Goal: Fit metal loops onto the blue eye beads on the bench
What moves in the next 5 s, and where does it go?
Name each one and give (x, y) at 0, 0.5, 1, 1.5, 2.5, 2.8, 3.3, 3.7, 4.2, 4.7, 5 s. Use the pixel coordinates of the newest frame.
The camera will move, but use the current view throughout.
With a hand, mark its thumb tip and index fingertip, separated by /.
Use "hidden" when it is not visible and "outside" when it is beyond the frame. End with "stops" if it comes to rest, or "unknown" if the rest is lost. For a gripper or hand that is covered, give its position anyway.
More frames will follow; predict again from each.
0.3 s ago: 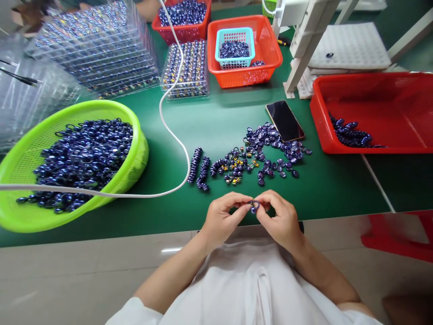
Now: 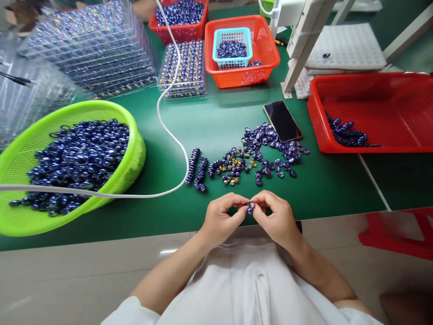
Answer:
blue eye bead with metal loop: (250, 209) (246, 194) (242, 194) (238, 194) (242, 202) (244, 203) (248, 203) (247, 209) stops
blue bead cap: hidden (280, 174) (261, 194) (250, 201) (246, 198) (245, 197) (247, 198) (246, 204) stops
left hand: (248, 207)/(251, 206) (248, 193)/(247, 191) (244, 194)/(243, 189) (241, 194)/(239, 189) (242, 200)/(241, 195) (243, 202)/(243, 194) (243, 207)/(248, 196) (243, 208)/(247, 201) (245, 208)/(249, 200) stops
right hand: (254, 204)/(251, 208) (280, 178)/(277, 173) (265, 197)/(259, 185) (254, 204)/(248, 198) (251, 203)/(249, 202) (250, 202)/(247, 199) (249, 200)/(248, 196) (248, 204)/(244, 198) (251, 205)/(250, 201) (255, 206)/(250, 204) (256, 206)/(252, 208)

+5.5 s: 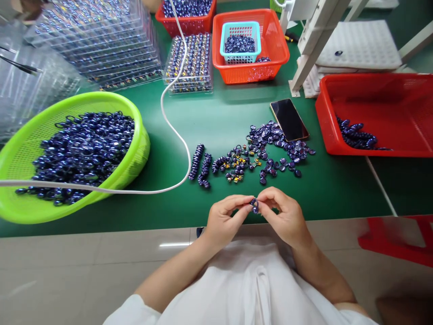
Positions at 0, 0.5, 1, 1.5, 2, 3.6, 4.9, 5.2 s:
left hand: (251, 207)/(255, 201) (251, 208)/(256, 203) (249, 207)/(254, 203) (253, 202)/(253, 198) (256, 204)/(252, 207) (261, 226)/(262, 203) (112, 157)/(75, 142) (183, 171)/(175, 156)
right hand: (258, 204)/(259, 205) (258, 207)/(253, 203) (255, 204)/(251, 203) (261, 203)/(255, 194) (259, 205)/(254, 197) (254, 216)/(248, 211) (269, 184)/(265, 177) (262, 185)/(260, 183)

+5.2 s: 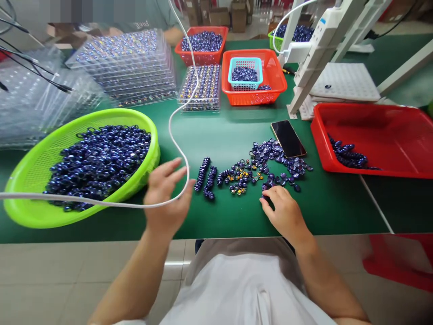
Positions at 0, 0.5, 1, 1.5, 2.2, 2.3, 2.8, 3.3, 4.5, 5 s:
blue eye bead with metal loop: hidden (246, 191) (250, 208) (254, 206) (253, 209) (253, 211) (253, 219) (250, 231) (239, 211) (245, 204)
blue bead cap: hidden hidden (258, 209) (260, 204) (262, 209) (260, 212) (272, 199) stops
left hand: (193, 182)/(188, 168) (243, 199)/(249, 196) (246, 209)/(254, 204) (246, 207)/(255, 203) (254, 212)/(253, 207) (254, 213)/(255, 207) (251, 221)/(251, 210) (250, 227)/(252, 219) (239, 212)/(236, 207) (246, 204)/(248, 197)
right hand: (264, 198)/(262, 196) (266, 200)/(261, 194) (260, 211)/(256, 210) (264, 208)/(261, 205) (261, 213)/(259, 202) (257, 218)/(256, 204) (257, 222)/(251, 218) (254, 226)/(249, 228) (252, 220)/(250, 222) (254, 223)/(251, 223)

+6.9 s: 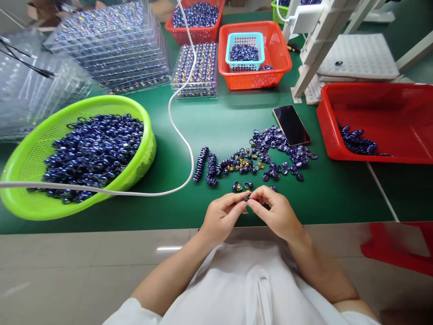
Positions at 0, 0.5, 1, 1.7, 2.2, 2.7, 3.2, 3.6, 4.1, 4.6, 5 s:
blue eye bead with metal loop: (246, 200) (245, 207) (250, 206) (250, 211) (255, 216) (255, 210) (254, 211) (255, 211) stops
left hand: (247, 204)/(252, 195) (247, 202)/(247, 201) (251, 204)/(256, 198) (251, 202)/(253, 203) (254, 205)/(256, 201) (252, 208)/(258, 202) (251, 208)/(259, 201) (253, 207)/(257, 202) (253, 210)/(261, 202) stops
right hand: (250, 201)/(252, 204) (257, 208)/(254, 206) (258, 204)/(257, 207) (264, 213)/(251, 214) (263, 212)/(255, 207) (263, 210)/(256, 204) (263, 211)/(253, 205) (263, 209)/(254, 204) (262, 207)/(259, 205) stops

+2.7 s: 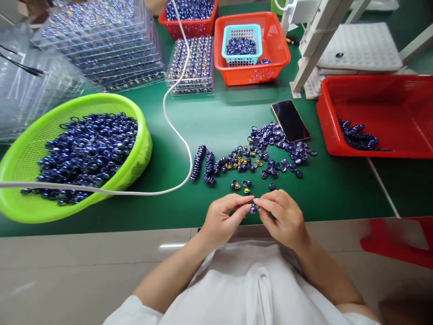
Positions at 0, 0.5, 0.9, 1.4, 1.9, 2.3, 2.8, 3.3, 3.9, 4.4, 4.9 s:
blue eye bead with metal loop: (253, 209) (252, 209) (253, 210) (254, 209) (254, 210) (255, 209) (255, 204) (250, 201) (247, 201) (247, 200) (252, 199)
blue bead cap: (272, 187) (272, 187) (272, 187) (272, 187) (272, 187) (272, 187) (272, 185) (277, 189) (268, 193) (273, 197) (259, 197)
left hand: (250, 207)/(256, 200) (249, 207)/(257, 200) (251, 206)/(256, 200) (251, 209)/(259, 200) (251, 209)/(258, 201) (251, 209)/(260, 202) (253, 201)/(255, 196) (250, 198)/(252, 194) (249, 197)/(250, 194) (248, 196)/(249, 193) (255, 197)/(254, 193)
right hand: (262, 208)/(254, 203) (261, 210)/(251, 204) (262, 207)/(252, 203) (261, 205)/(257, 203) (260, 206)/(256, 206) (258, 204)/(256, 204) (275, 189)/(270, 184) (281, 191)/(276, 186) (267, 196)/(266, 192) (275, 197)/(269, 196) (263, 203)/(260, 198)

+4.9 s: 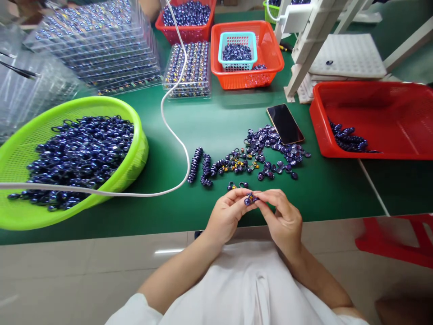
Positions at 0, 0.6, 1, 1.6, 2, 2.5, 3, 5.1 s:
blue eye bead with metal loop: (248, 200) (245, 202) (247, 206) (251, 206) (255, 210) (254, 210) (250, 212) hidden
left hand: (251, 198)/(251, 195) (249, 200)/(248, 194) (248, 202)/(248, 197) (247, 204)/(252, 196) (250, 209)/(255, 202) (248, 209)/(256, 201) (249, 205)/(251, 205) (139, 173)/(119, 157)
right hand: (259, 204)/(257, 199) (256, 206)/(254, 205) (255, 205)/(252, 202) (255, 204)/(253, 201) (254, 205)/(251, 199) (255, 204)/(250, 202) (256, 207)/(251, 200) (258, 188)/(248, 179)

